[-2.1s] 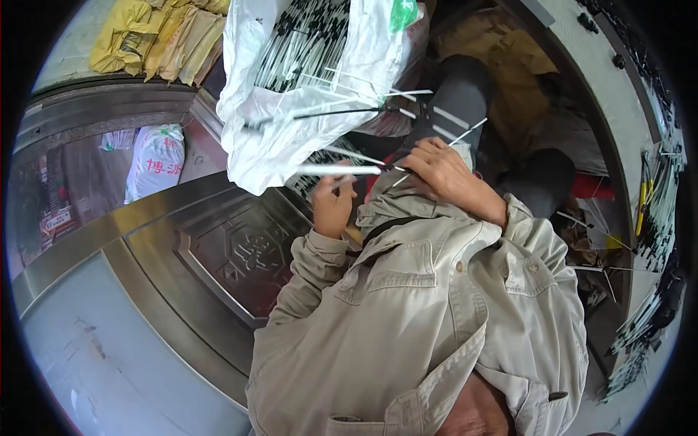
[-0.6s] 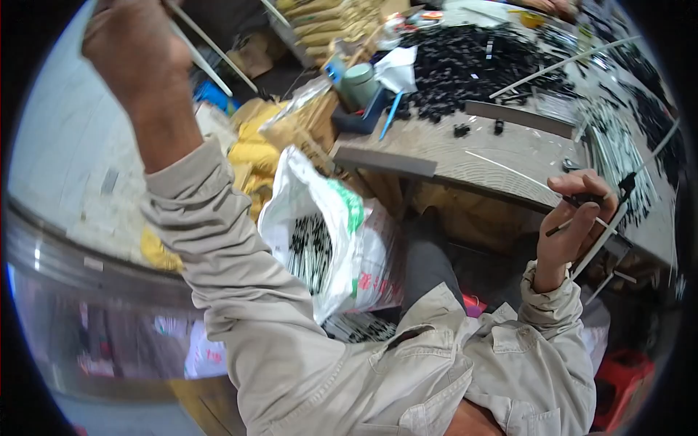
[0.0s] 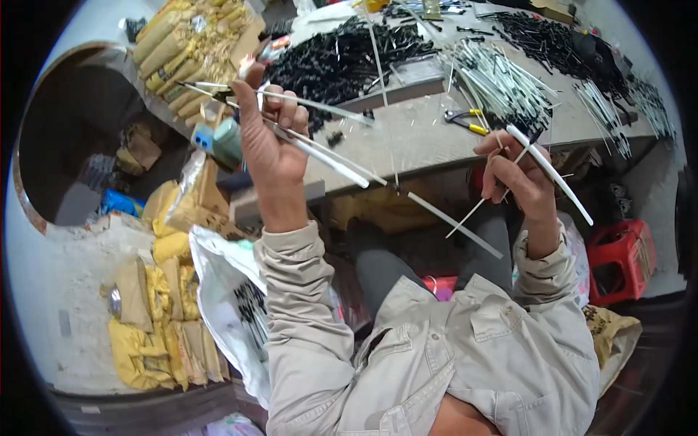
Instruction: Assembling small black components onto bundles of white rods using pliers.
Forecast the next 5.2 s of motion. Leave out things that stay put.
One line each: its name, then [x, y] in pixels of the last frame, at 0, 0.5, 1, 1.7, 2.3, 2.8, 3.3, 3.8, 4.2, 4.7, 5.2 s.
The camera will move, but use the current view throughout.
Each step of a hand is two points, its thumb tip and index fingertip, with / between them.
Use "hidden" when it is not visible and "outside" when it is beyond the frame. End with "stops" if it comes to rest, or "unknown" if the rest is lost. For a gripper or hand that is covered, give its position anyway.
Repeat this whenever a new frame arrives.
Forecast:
bundle of white rods with black tips: [300, 140] [293, 235] [361, 222] [355, 203] [333, 211] [354, 220] [371, 215] [361, 232] [396, 228] [396, 215] [403, 236]
hinged white rod with black joints: [523, 153] [477, 170] [390, 170] [421, 214] [429, 174] [422, 191] [445, 240] [425, 227] [453, 233] [436, 212] hidden
left hand: [229, 89]/[261, 71] [231, 239]/[239, 228] [334, 189]/[354, 189] [327, 186]/[323, 175] [286, 193]/[316, 180] [347, 192]/[355, 188] [377, 221]/[374, 205] [382, 235]/[377, 229] [400, 226]/[397, 217] [384, 206]/[396, 199] [384, 217]/[384, 210]
right hand: [498, 157]/[485, 147] [449, 177]/[441, 169] [376, 190]/[376, 189] [401, 212]/[403, 212] [415, 158]/[407, 148] [413, 158]/[402, 142] [440, 219]/[419, 213] [497, 200]/[487, 177] [433, 236]/[422, 217] [423, 189]/[424, 182] [438, 206]/[442, 188]

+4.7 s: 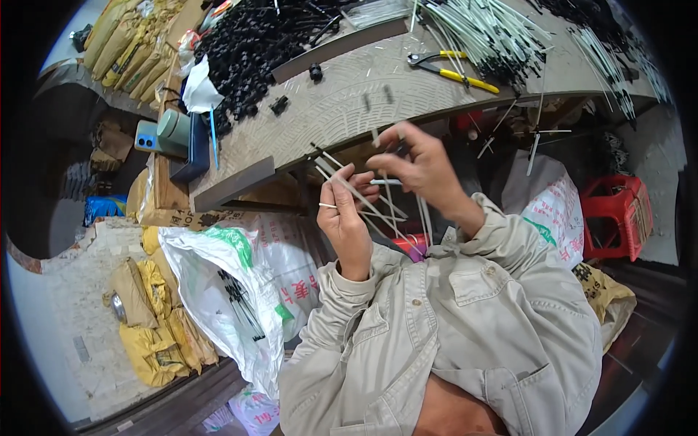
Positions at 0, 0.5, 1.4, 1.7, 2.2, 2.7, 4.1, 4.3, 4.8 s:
bundle of white rods with black tips: [351, 191] [367, 208] [407, 201] [435, 198] [409, 184] [324, 206] [380, 200] [389, 199] [418, 206]
hinged white rod with black joints: [537, 134] [537, 134] [575, 155] [633, 230] [538, 119] [476, 116] hidden hidden hidden
hinged white rod with black joints: [491, 137] [491, 137] [491, 137] [491, 137] [491, 137] [491, 137] [504, 143] [546, 159] [644, 268]
left hand: [334, 183]/[350, 170] [340, 189]/[341, 181] [360, 173]/[378, 178] [408, 162]/[429, 171] [391, 147]/[407, 135] [280, 194]/[295, 174] [355, 163]/[361, 154] [356, 165]/[375, 178] [405, 170]/[422, 192]
right hand: [380, 156]/[381, 146] [404, 172]/[407, 149] [576, 159]/[572, 153] [628, 219]/[633, 212] [549, 101]/[539, 85] [492, 108]/[466, 90] [513, 133]/[515, 131] [552, 182]/[552, 177] unknown

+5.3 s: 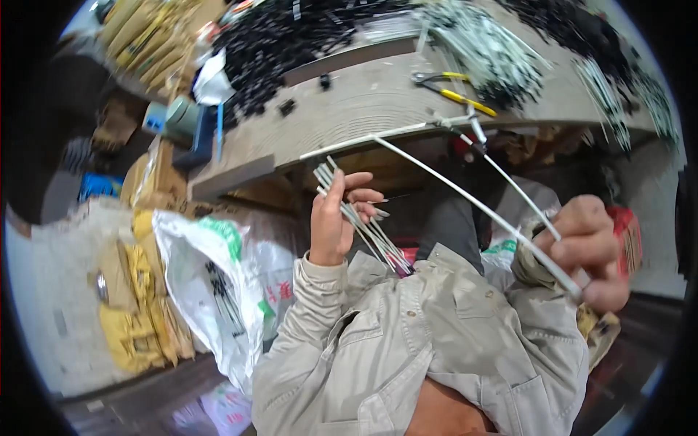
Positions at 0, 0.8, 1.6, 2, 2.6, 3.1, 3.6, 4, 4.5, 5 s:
bundle of white rods with black tips: [358, 218] [353, 176] [360, 204] [369, 195] [391, 203] [353, 180] [352, 181] [365, 184] [382, 190] [361, 179]
hinged white rod with black joints: [491, 174] [345, 131] hidden hidden hidden hidden hidden hidden hidden hidden
hinged white rod with black joints: hidden hidden hidden [477, 24] outside [459, 170] [373, 169] hidden hidden hidden
hinged white rod with black joints: hidden hidden hidden hidden hidden hidden hidden [462, 33] [560, 2] [526, 171]
left hand: [331, 175]/[363, 180] [328, 137]/[337, 129] [332, 188]/[351, 188] [366, 176]/[382, 180] [400, 183]/[417, 194] [332, 149]/[357, 143] [333, 150]/[343, 140] [347, 163]/[367, 156] [382, 168]/[399, 168] [347, 148]/[366, 145]
right hand: [562, 276]/[579, 285] [428, 267]/[420, 266] [484, 36]/[496, 39] [479, 30]/[486, 28] outside [460, 155]/[454, 164] [403, 187]/[400, 189] [454, 40]/[460, 41] [568, 27]/[563, 25] [573, 168]/[557, 159]

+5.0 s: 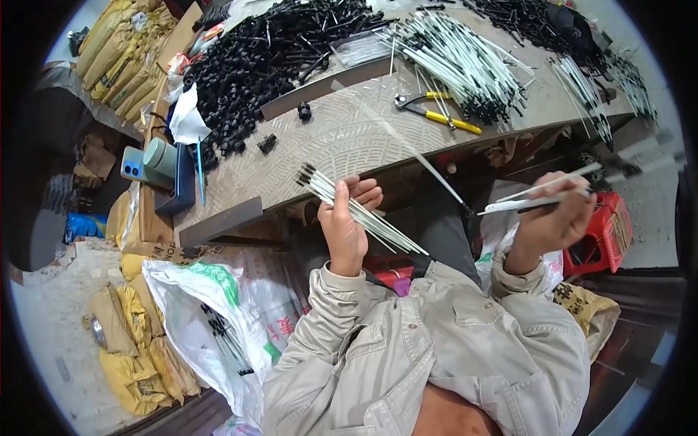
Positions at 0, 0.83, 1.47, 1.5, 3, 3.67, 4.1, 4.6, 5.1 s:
bundle of white rods with black tips: [358, 213] [354, 213] [357, 220] [357, 219] [375, 214] [398, 204] [392, 239] [330, 220] [353, 195]
hinged white rod with black joints: [529, 199] [378, 193] hidden hidden hidden hidden hidden hidden hidden
left hand: [341, 181]/[360, 175] [318, 188]/[312, 165] [356, 205]/[369, 195] [356, 204]/[370, 195] [391, 207]/[391, 191] [421, 217]/[424, 205] [420, 257]/[428, 238] [378, 234]/[389, 192] [371, 221]/[384, 202]
right hand: [575, 193]/[560, 185] [421, 91]/[416, 85] [445, 45]/[451, 43] [443, 47]/[450, 44] [434, 206]/[433, 180] [408, 202]/[413, 194] [415, 217]/[360, 220] [395, 258]/[357, 275] [385, 113]/[366, 118]

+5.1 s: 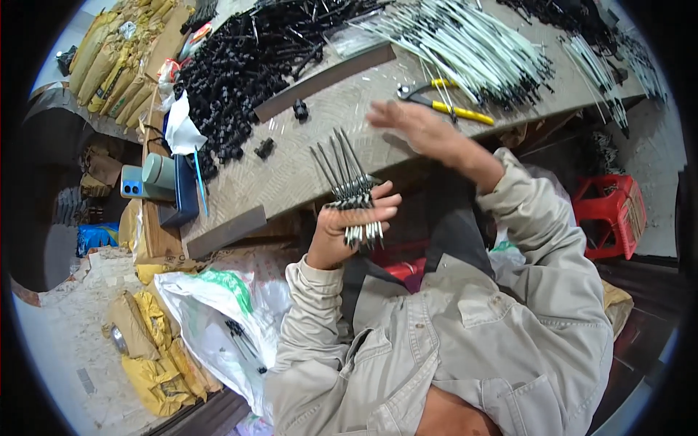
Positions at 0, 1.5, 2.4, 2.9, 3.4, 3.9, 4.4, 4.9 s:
bundle of white rods with black tips: [356, 202] [340, 175] stops
thin metal wire: hidden [359, 156] [350, 169] [343, 170] [341, 168] [342, 170] stops
left hand: [377, 227]/[388, 208] [353, 186]/[357, 165] [351, 189]/[352, 171] [342, 190]/[352, 178] [335, 193]/[349, 199] [347, 192]/[354, 181] [335, 195]/[352, 183] [336, 191]/[356, 185]
right hand: [384, 109]/[365, 113] [381, 156]/[361, 143] [374, 168]/[358, 152] [370, 169]/[355, 157] [376, 166]/[358, 159] [378, 171]/[357, 161] [374, 166]/[360, 159] [368, 173]/[357, 158]

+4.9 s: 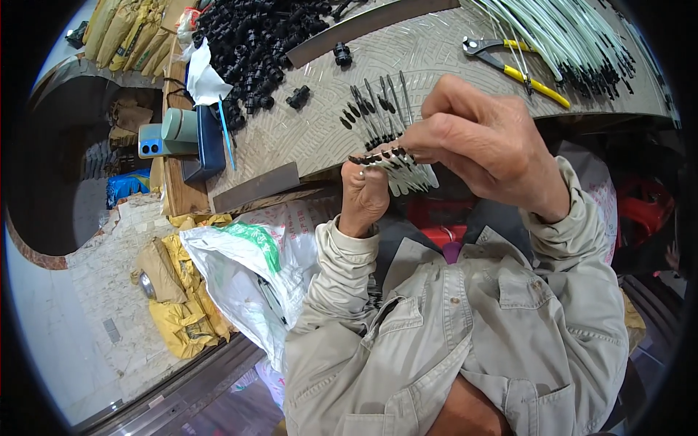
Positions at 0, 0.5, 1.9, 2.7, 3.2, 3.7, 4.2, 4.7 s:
bundle of white rods with black tips: [387, 147] [391, 145] [387, 147] [388, 157] [390, 146] [373, 143] [385, 143] [381, 142]
thin metal wire: [395, 150] [400, 145] [387, 142] [401, 185] [419, 151] [365, 142] [376, 151] [375, 152]
thin metal wire: hidden hidden hidden hidden hidden [390, 28] [392, 91] [394, 94]
left hand: [384, 164]/[407, 153] [376, 175]/[415, 144] [404, 185]/[424, 149] [425, 180]/[432, 161] [428, 173]/[432, 145] [408, 158]/[415, 139] [412, 164]/[421, 147] [415, 166]/[422, 147]
right hand: [428, 151]/[417, 133] [422, 154]/[413, 132] [425, 138]/[397, 123] [392, 108]/[362, 97] outside outside [422, 95]/[410, 83] [429, 102]/[408, 86]

